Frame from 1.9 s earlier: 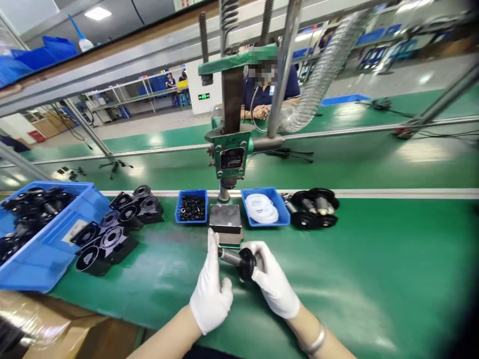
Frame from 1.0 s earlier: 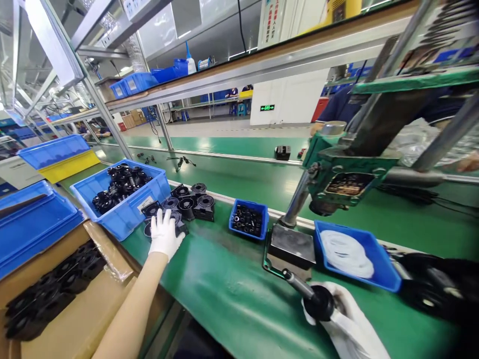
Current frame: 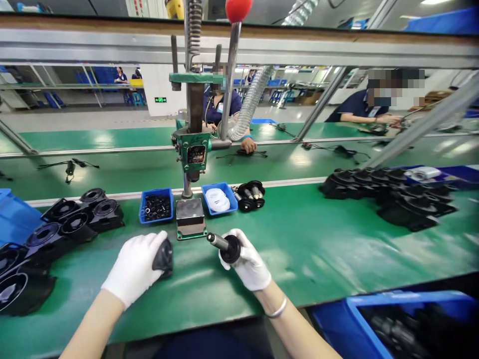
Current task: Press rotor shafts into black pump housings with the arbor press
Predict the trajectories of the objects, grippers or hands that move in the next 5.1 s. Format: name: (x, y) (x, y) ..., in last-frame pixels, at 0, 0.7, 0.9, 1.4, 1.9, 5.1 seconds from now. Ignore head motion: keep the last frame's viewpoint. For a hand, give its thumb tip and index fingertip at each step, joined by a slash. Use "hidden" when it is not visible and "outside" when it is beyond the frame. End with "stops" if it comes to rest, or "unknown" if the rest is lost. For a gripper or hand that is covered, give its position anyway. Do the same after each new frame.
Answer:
rotor shaft with black impeller disc: (226, 246) (230, 253) (239, 253) (228, 272) (230, 279) (225, 252)
black pump housing: (162, 257) (167, 263) (168, 259) (188, 273) (209, 278) (223, 258)
left hand: (159, 263)/(166, 236) (171, 266)/(171, 263) (176, 260)/(173, 258) (170, 254)/(179, 248) (201, 274)/(205, 260) (224, 268)/(211, 232)
right hand: (236, 250)/(233, 240) (240, 255)/(239, 245) (250, 257)/(246, 246) (235, 283)/(244, 269) (234, 296)/(235, 276) (223, 268)/(219, 238)

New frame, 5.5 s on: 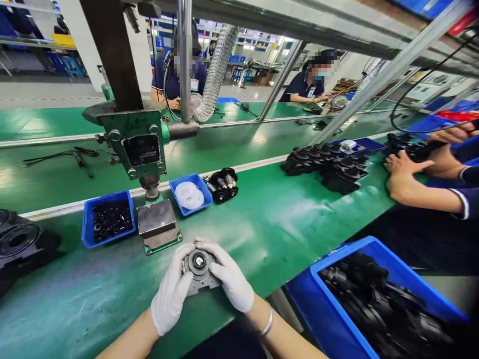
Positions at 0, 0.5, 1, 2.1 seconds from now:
left hand: (190, 272)/(193, 248) (190, 270)/(195, 249) (203, 282)/(184, 243) (205, 277)/(184, 243)
right hand: (212, 265)/(198, 248) (209, 267)/(199, 248) (245, 261)/(227, 256) (208, 271)/(200, 257)

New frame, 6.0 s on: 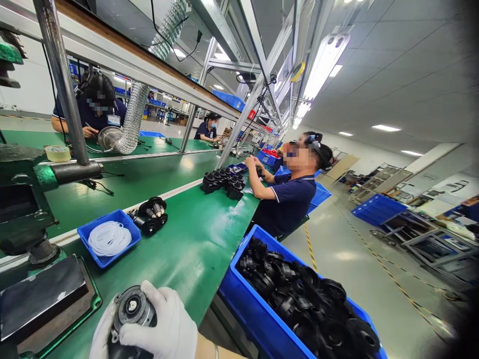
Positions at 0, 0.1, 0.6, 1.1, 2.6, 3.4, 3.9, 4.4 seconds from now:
rotor shaft with black impeller disc: (132, 306) (132, 307) (132, 302) (140, 293) (115, 314) (118, 315) (114, 315) (114, 322)
black pump housing: (132, 324) (127, 325) (132, 319) (140, 308) (116, 327) (119, 327) (116, 330) (114, 340)
right hand: outside/(123, 320) outside/(119, 329) (132, 346)/(116, 329) (138, 329)/(124, 316) (157, 272)/(145, 264) (111, 223)/(110, 224) (120, 302)/(116, 304) (122, 342)/(117, 310)

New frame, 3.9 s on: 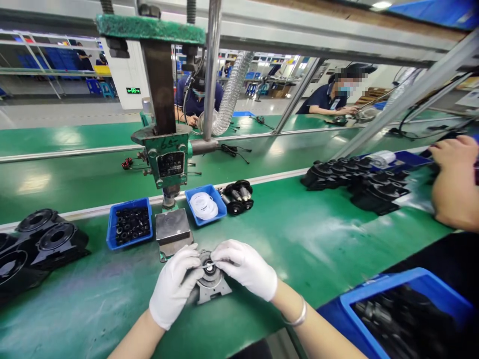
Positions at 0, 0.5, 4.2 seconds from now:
left hand: (197, 271)/(200, 266) (197, 279)/(201, 276) (212, 288)/(192, 246)
right hand: (215, 262)/(212, 262) (215, 292)/(214, 267) (347, 293)/(335, 265)

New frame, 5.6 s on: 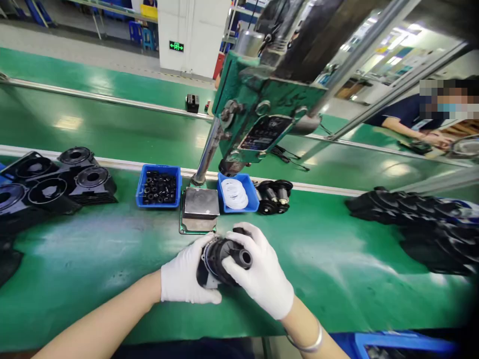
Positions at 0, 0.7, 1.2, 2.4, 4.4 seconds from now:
black pump housing: (210, 267) (207, 269) (206, 267) (213, 204) (229, 264)
black pump cover with spout: (231, 258) (221, 255) (221, 255) (218, 188) (241, 254)
steel press lever with red knob: (356, 58) hidden hidden outside (303, 24)
left hand: (216, 301)/(214, 232) (217, 299)/(216, 235) (217, 298)/(216, 232) (219, 214)/(216, 176) (219, 276)/(237, 239)
right hand: (230, 255)/(229, 237) (216, 257)/(217, 234) (216, 257)/(217, 232) unknown

